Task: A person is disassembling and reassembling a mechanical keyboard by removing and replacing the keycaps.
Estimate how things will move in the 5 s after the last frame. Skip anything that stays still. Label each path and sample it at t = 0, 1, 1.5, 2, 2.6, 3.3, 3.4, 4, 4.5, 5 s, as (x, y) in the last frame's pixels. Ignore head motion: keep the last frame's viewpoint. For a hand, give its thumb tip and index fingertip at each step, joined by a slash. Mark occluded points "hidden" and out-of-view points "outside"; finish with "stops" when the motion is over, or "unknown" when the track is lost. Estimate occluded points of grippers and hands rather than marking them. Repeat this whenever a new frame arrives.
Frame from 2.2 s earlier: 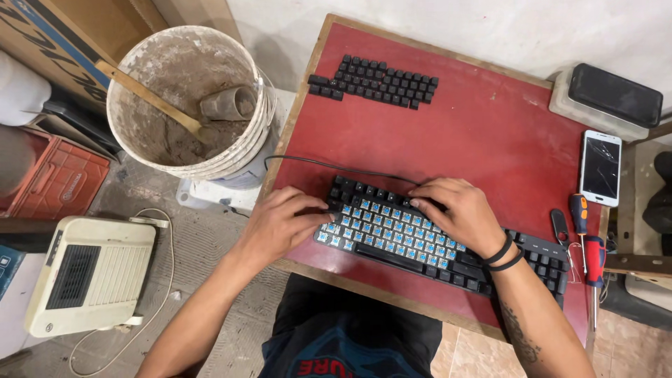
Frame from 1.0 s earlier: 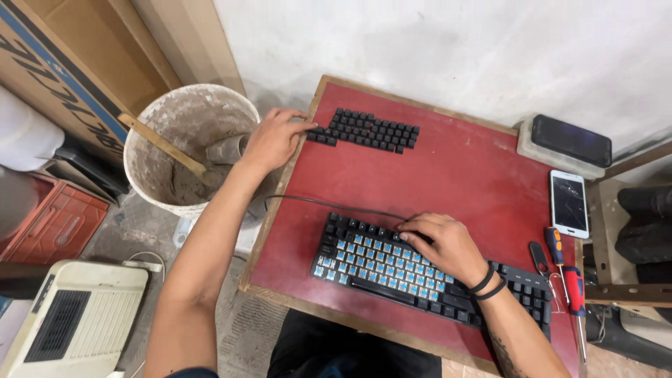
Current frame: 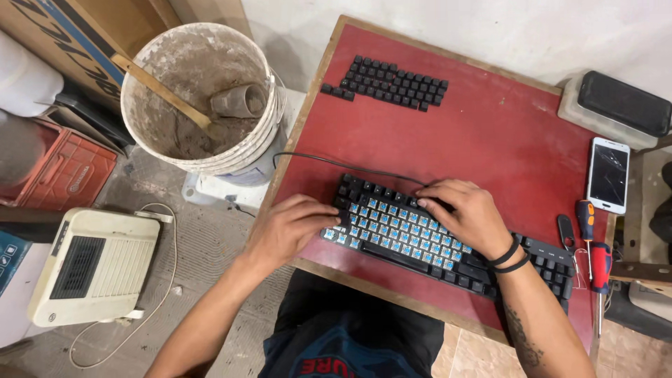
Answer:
black Ctrl keycap: (327, 89) (327, 89) (322, 99) (329, 232) stops
black Windows keycap: (337, 92) (337, 92) (337, 92) (337, 92) (337, 92) (337, 92) (336, 92) (347, 192) (342, 234) hidden
left hand: (327, 219)/(337, 222) (310, 100)/(316, 80) (318, 103)/(321, 92) (325, 232)/(330, 234) (326, 235)/(321, 236) (329, 106)/(335, 93) (332, 104)/(337, 91) (343, 190)/(347, 189) (337, 239)/(339, 236) (339, 252)/(343, 230)

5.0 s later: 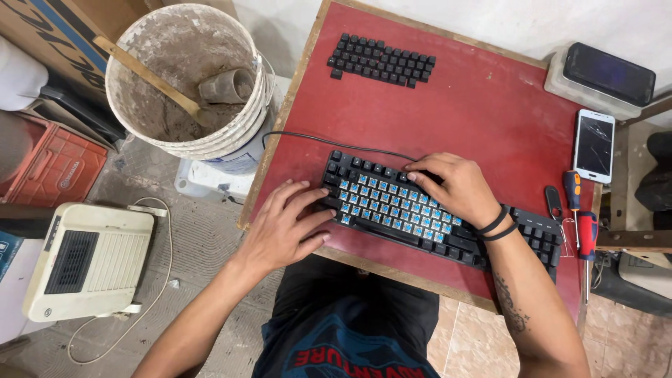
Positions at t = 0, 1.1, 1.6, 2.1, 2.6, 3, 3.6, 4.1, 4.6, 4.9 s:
black Alt keycap: (336, 75) (333, 91) (351, 198) (349, 220) (350, 218) (350, 223) stops
small black keycap: (345, 37) (345, 37) (345, 37) (345, 37) (345, 37) (345, 37) (345, 37) (339, 39) (368, 169) (366, 178)
left hand: (331, 233)/(334, 211) (330, 96)/(330, 89) (348, 197)/(348, 197) (345, 222)/(337, 224) (344, 234)/(343, 216) (347, 213)/(344, 198) (331, 45)/(352, 39) (327, 39)/(338, 41) (363, 173)/(363, 171) (364, 183)/(362, 184)

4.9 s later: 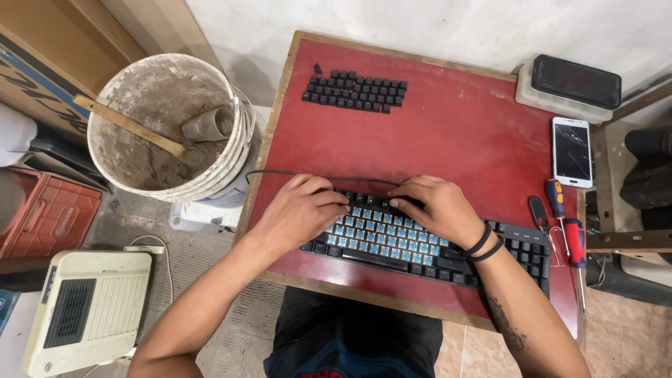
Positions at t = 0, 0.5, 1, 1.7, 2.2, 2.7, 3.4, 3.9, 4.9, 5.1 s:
small black keycap: (343, 208) hidden hidden (326, 207) stops
small black keycap: (317, 69) (317, 69) (317, 69) (314, 66) (320, 68) (327, 74) (355, 207) (348, 207) (336, 208) (336, 208)
left hand: (345, 210)/(343, 212) (330, 220)/(343, 212) (328, 219)/(341, 210) (321, 73)/(318, 65) (317, 59)/(322, 55) (330, 80)/(328, 69) (354, 215)/(349, 216) (351, 230)/(353, 208) (321, 69)/(327, 66) (327, 71)/(327, 65)

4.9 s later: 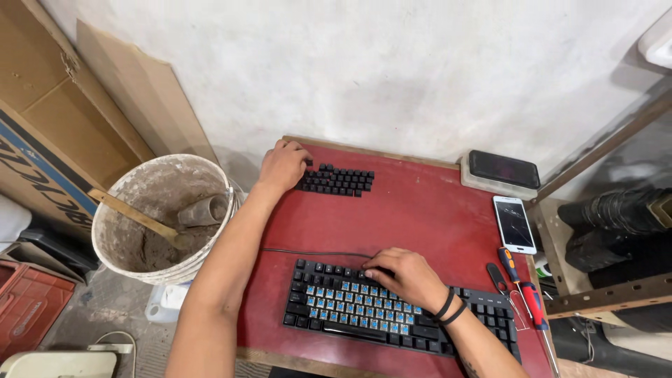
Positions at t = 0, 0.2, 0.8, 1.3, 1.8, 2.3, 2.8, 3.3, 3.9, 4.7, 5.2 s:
small black keycap: (309, 163) (309, 161) (342, 233) (344, 272) (327, 281) stops
small black keycap: (322, 167) (322, 167) (322, 167) (322, 167) (322, 167) (323, 167) (322, 161) (357, 274) (355, 279) stops
left hand: (304, 162)/(309, 161) (309, 164)/(309, 160) (338, 240)/(340, 231) (343, 285)/(339, 282) (329, 223)/(333, 218) (315, 167)/(318, 167) (320, 164)/(320, 159) (355, 281)/(353, 278) (348, 293)/(343, 285) (353, 289)/(352, 283) (352, 292)/(344, 290)
right hand: (367, 271)/(365, 269) (366, 273)/(366, 268) (366, 269)/(365, 266) (366, 268)/(365, 265) (374, 273)/(371, 268) (388, 274)/(384, 270) (387, 277)/(384, 273) (387, 272)/(384, 269) stops

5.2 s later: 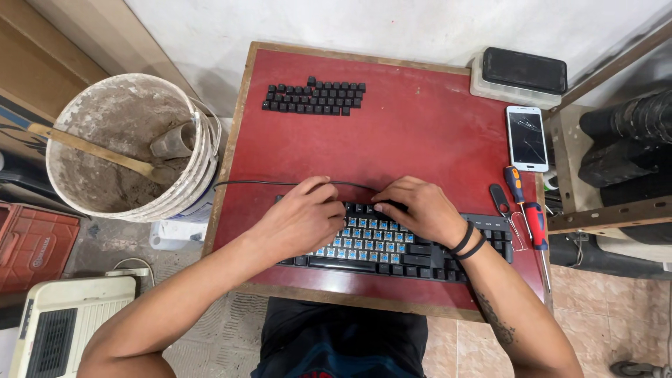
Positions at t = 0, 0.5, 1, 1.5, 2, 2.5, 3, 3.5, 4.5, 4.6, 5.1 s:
small black keycap: (344, 217) (345, 216) (346, 216) (344, 222) (323, 223) stops
small black keycap: (312, 80) (312, 80) (312, 80) (312, 80) (312, 80) (304, 77) (315, 87) (356, 223) hidden hidden (333, 224)
left hand: (342, 226)/(334, 224) (345, 218)/(335, 218) (348, 228)/(335, 224) (346, 227)/(338, 226) (316, 122)/(317, 120) (294, 74)/(305, 74) (323, 92)/(308, 86) (353, 229)/(352, 218) (354, 244)/(352, 219) (350, 251)/(350, 224) (342, 171)/(341, 163)

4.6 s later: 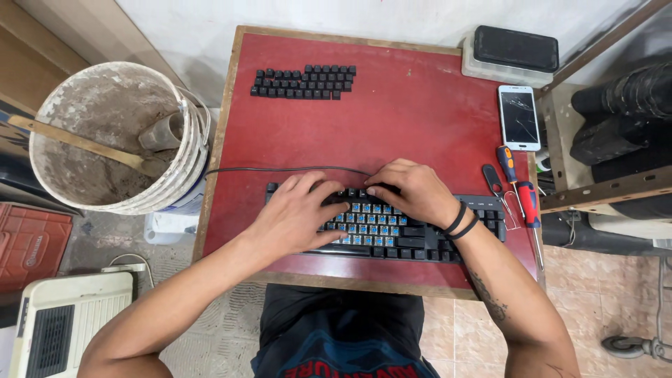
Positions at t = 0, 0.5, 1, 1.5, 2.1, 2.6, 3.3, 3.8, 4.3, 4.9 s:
small black keycap: (309, 68) (309, 68) (305, 71) (302, 58) (362, 198) (357, 204) (338, 209) (338, 209) (338, 209) hidden
small black keycap: (317, 69) (317, 69) (317, 69) (317, 69) (317, 69) (317, 69) (319, 70) (315, 63) (354, 127) (369, 201)
left hand: (345, 234)/(344, 208) (334, 155)/(333, 147) (296, 69)/(304, 67) (300, 62)/(298, 63) (363, 210)/(357, 208) (354, 215)/(344, 210) (313, 88)/(318, 78) (315, 71)/(314, 62) (352, 136)/(351, 125) (365, 210)/(353, 207)

